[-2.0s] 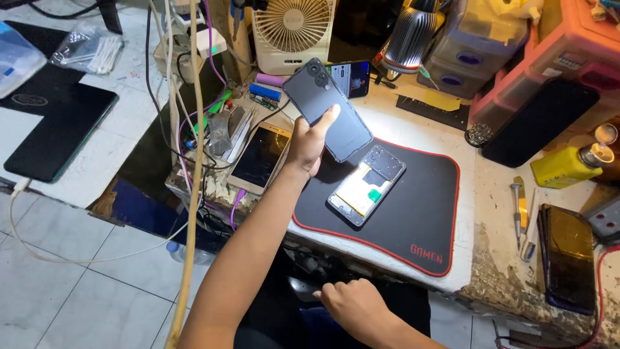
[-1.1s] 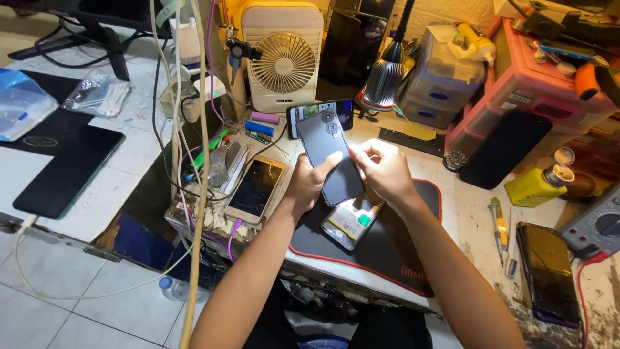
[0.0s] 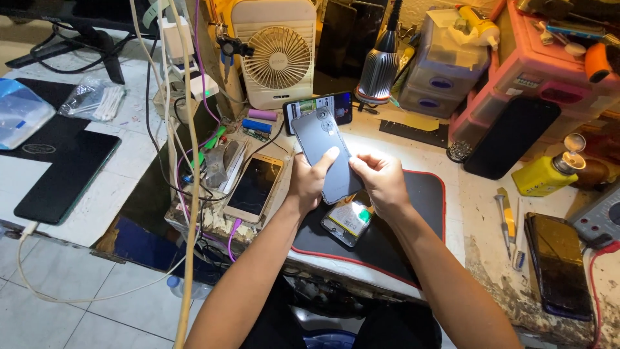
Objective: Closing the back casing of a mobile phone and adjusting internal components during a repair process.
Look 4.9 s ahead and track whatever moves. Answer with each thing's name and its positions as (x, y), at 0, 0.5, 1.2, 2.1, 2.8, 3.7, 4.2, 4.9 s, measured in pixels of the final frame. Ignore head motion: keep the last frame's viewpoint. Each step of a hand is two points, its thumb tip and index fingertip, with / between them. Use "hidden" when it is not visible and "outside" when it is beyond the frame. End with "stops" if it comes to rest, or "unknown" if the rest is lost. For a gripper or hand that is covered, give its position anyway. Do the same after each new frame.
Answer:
grey phone back cover: (327, 155) (335, 159) (326, 156) (322, 153) (324, 153) (319, 152) (327, 147) (428, 99)
left hand: (344, 146)/(339, 145) (356, 158)/(346, 157) (335, 155)/(333, 162) (331, 153)/(331, 164) (334, 150)/(334, 145) (335, 145)/(333, 145) (333, 153)/(327, 160) (386, 147)/(387, 131)
right hand: (347, 160)/(344, 160) (354, 157)/(354, 164) (353, 155)/(345, 157) (347, 156)/(344, 161) (361, 152)/(356, 151) (404, 191)/(408, 226) (368, 272)/(342, 273) (437, 112)/(441, 108)

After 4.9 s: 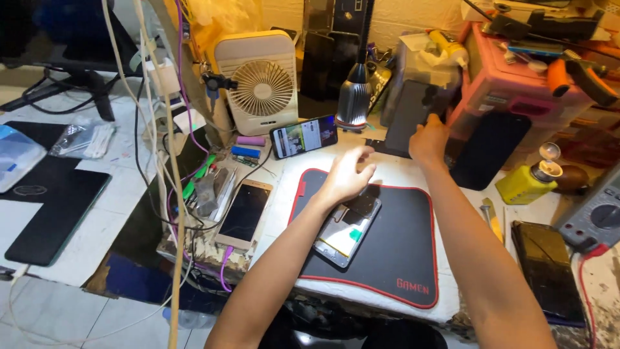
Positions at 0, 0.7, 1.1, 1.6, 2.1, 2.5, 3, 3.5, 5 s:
small silver screwdriver: (487, 220) (475, 210) (469, 205) (430, 187) (389, 187) (383, 188) (377, 190) (379, 185) (386, 191)
left hand: (374, 166)/(373, 150) (349, 163)/(344, 179) (351, 189)/(339, 190) (345, 257)/(358, 194) (352, 192)/(360, 191) (350, 202)/(371, 195) (346, 207)/(349, 203) (345, 200)/(349, 203) (387, 238)/(384, 234)
right hand: (420, 127)/(424, 124) (486, 211)/(493, 210) (471, 196)/(469, 164) (416, 188)/(426, 174) (374, 193)/(384, 177) (371, 196)/(380, 178) (367, 204)/(376, 176) (369, 196)/(375, 174) (371, 202)/(370, 174)

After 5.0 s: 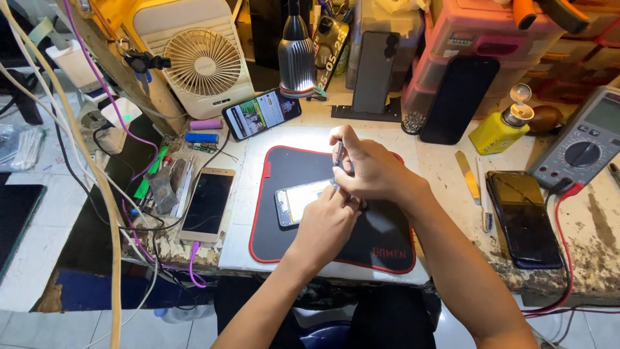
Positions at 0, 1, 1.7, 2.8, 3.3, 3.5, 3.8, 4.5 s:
small silver screwdriver: (339, 160) (336, 159) (339, 156) (351, 155) stops
left hand: (355, 208)/(353, 204) (305, 296)/(306, 307) (313, 282)/(300, 293) (308, 168)/(309, 175) (308, 167)/(308, 178) (307, 166)/(308, 176) (306, 166)/(308, 176) (306, 164)/(308, 169)
right hand: (333, 173)/(328, 143) (325, 169)/(333, 146) (333, 171)/(332, 141) (347, 162)/(344, 142) (343, 166)/(349, 141) (349, 166)/(345, 141) (349, 167)/(342, 141) (347, 160)/(344, 136)

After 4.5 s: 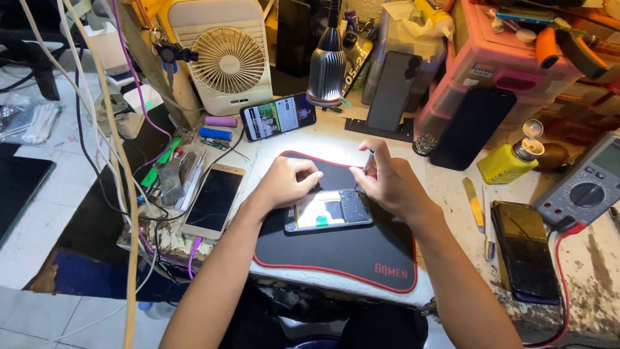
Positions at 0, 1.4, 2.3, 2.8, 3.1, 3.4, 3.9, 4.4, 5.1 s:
small silver screwdriver: (366, 168) (380, 168) (376, 171) (372, 165) (371, 163) (371, 164) (368, 168) (381, 166) (372, 166)
left hand: (318, 173)/(319, 179) (323, 178)/(322, 185) (338, 235)/(337, 190) (332, 224)/(332, 184) (331, 223)/(331, 183) (332, 223)/(331, 183) (336, 193)/(339, 174) (326, 182)/(324, 183) (324, 177)/(321, 181)
right hand: (360, 175)/(360, 151) (374, 170)/(381, 154) (371, 183)/(373, 154) (367, 174)/(368, 149) (367, 173)/(368, 147) (362, 174)/(367, 145) (361, 171)/(374, 148) (372, 170)/(387, 147) (362, 172)/(371, 154)

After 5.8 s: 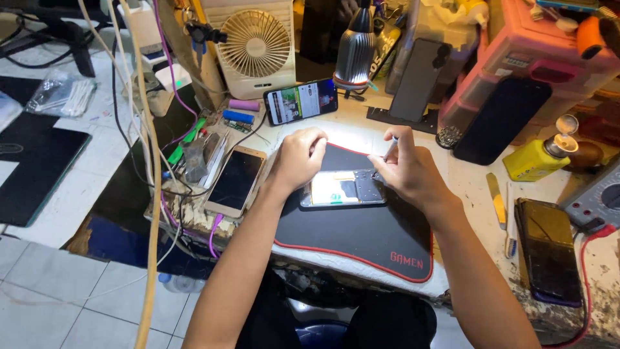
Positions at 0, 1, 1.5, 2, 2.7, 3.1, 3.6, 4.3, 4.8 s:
small silver screwdriver: (387, 156) (382, 161) (384, 160) (387, 155) (386, 156) (405, 152) (399, 152) (392, 156) (392, 156)
left hand: (326, 139)/(329, 143) (307, 134)/(310, 136) (319, 145)/(320, 149) (319, 144)/(320, 150) (359, 180)/(360, 168) (334, 143)/(329, 156) (330, 141)/(325, 154) (337, 159)/(331, 162) (338, 163)/(336, 167)
right hand: (378, 162)/(386, 140) (371, 169)/(384, 140) (377, 168)/(380, 144) (380, 162)/(383, 140) (378, 165)/(391, 137) (398, 157)/(408, 134) (390, 161)/(398, 137) (384, 154)/(395, 139) (389, 166)/(392, 143)

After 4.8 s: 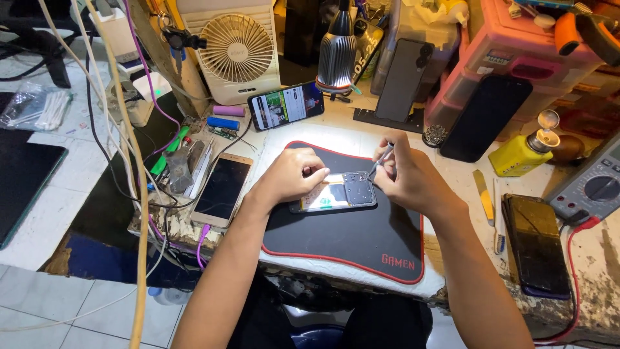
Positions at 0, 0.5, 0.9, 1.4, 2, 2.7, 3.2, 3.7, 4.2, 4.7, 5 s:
small silver screwdriver: (380, 161) (382, 156) (380, 157) (383, 156) (381, 157) (393, 163) (385, 165) stops
left hand: (327, 170)/(325, 173) (328, 171)/(325, 175) (327, 170)/(325, 175) (311, 149)/(315, 149) (320, 160)/(322, 159) (338, 192)/(334, 169) (338, 211)/(342, 162) (339, 210)/(342, 155) (340, 211)/(339, 154) (322, 157)/(320, 137) (317, 152)/(320, 137)
right hand: (378, 172)/(380, 148) (375, 167)/(381, 142) (372, 169)/(378, 140) (375, 165)/(381, 140) (374, 163)/(381, 140) (384, 167)/(394, 149) (374, 168)/(385, 150) (369, 168)/(378, 151) (371, 173)/(384, 149) stops

